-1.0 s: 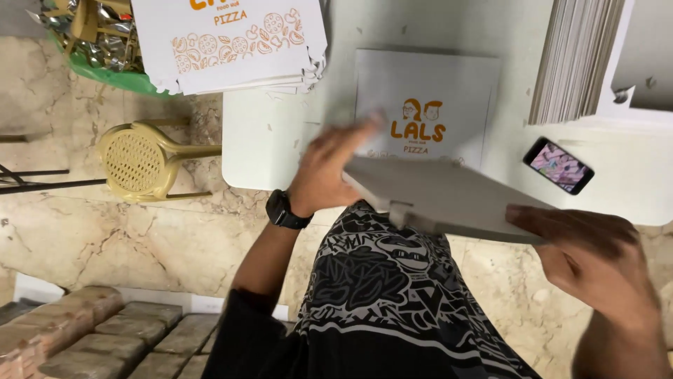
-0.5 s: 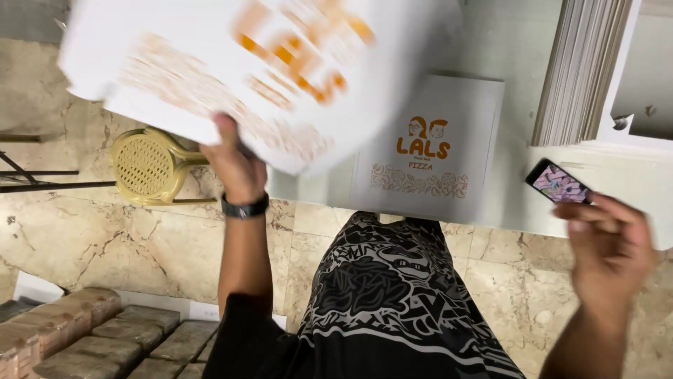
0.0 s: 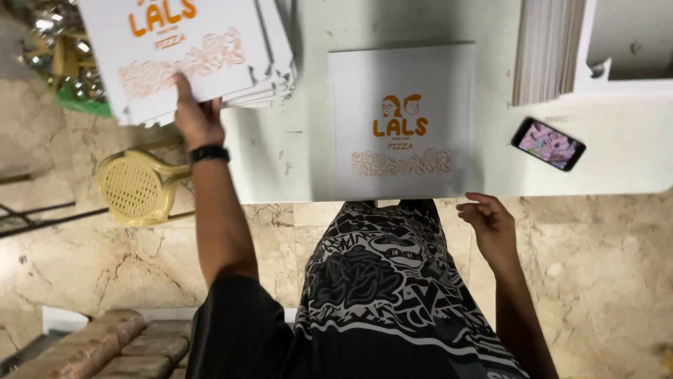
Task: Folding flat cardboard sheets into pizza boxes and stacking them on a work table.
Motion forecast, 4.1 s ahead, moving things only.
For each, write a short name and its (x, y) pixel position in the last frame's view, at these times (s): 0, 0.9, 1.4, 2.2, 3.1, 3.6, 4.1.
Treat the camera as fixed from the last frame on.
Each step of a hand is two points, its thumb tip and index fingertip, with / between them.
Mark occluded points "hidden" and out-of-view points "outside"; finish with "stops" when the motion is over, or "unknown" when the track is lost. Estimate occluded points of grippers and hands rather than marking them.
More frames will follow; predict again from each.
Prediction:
white LALS pizza box with cut tabs: (168, 26) outside outside outside (289, 43) stops
flat white LALS pizza box sheet: (402, 123) (402, 123) (402, 123) (402, 123) (411, 120) (414, 122) (413, 102)
left hand: (176, 73)/(197, 83) (115, 93)/(105, 92) (111, 98)/(111, 93) (89, 73)/(92, 70) (345, 181)/(330, 176) (363, 161)/(357, 162) (338, 160)/(333, 151)
right hand: (466, 208)/(467, 195) (483, 188)/(499, 177) (323, 73)/(336, 55) (270, 31)/(293, 30) (457, 193)/(476, 183) (472, 171)/(479, 169) (479, 152)/(484, 145)

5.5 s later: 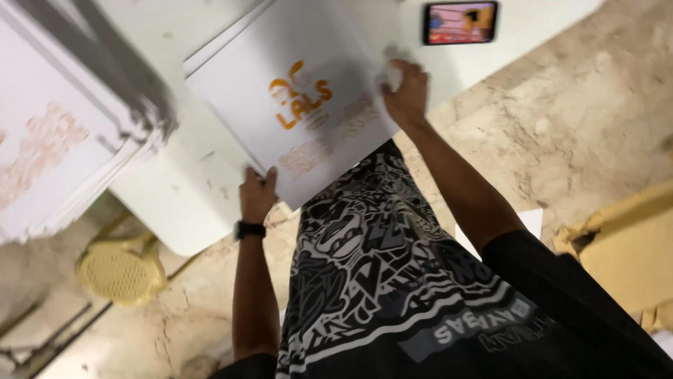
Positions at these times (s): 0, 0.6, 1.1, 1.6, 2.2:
flat white LALS pizza box sheet: (300, 100) (286, 96) (274, 87) (276, 82) (288, 77)
left hand: (275, 169)/(264, 178) (278, 167)/(267, 173) (276, 173)/(266, 179) (285, 183)/(281, 192) (305, 183)/(314, 186)
right hand: (382, 82)/(385, 73) (286, 184)/(305, 180) (283, 183)/(297, 183) (284, 178)/(292, 179) (305, 169)/(313, 171)

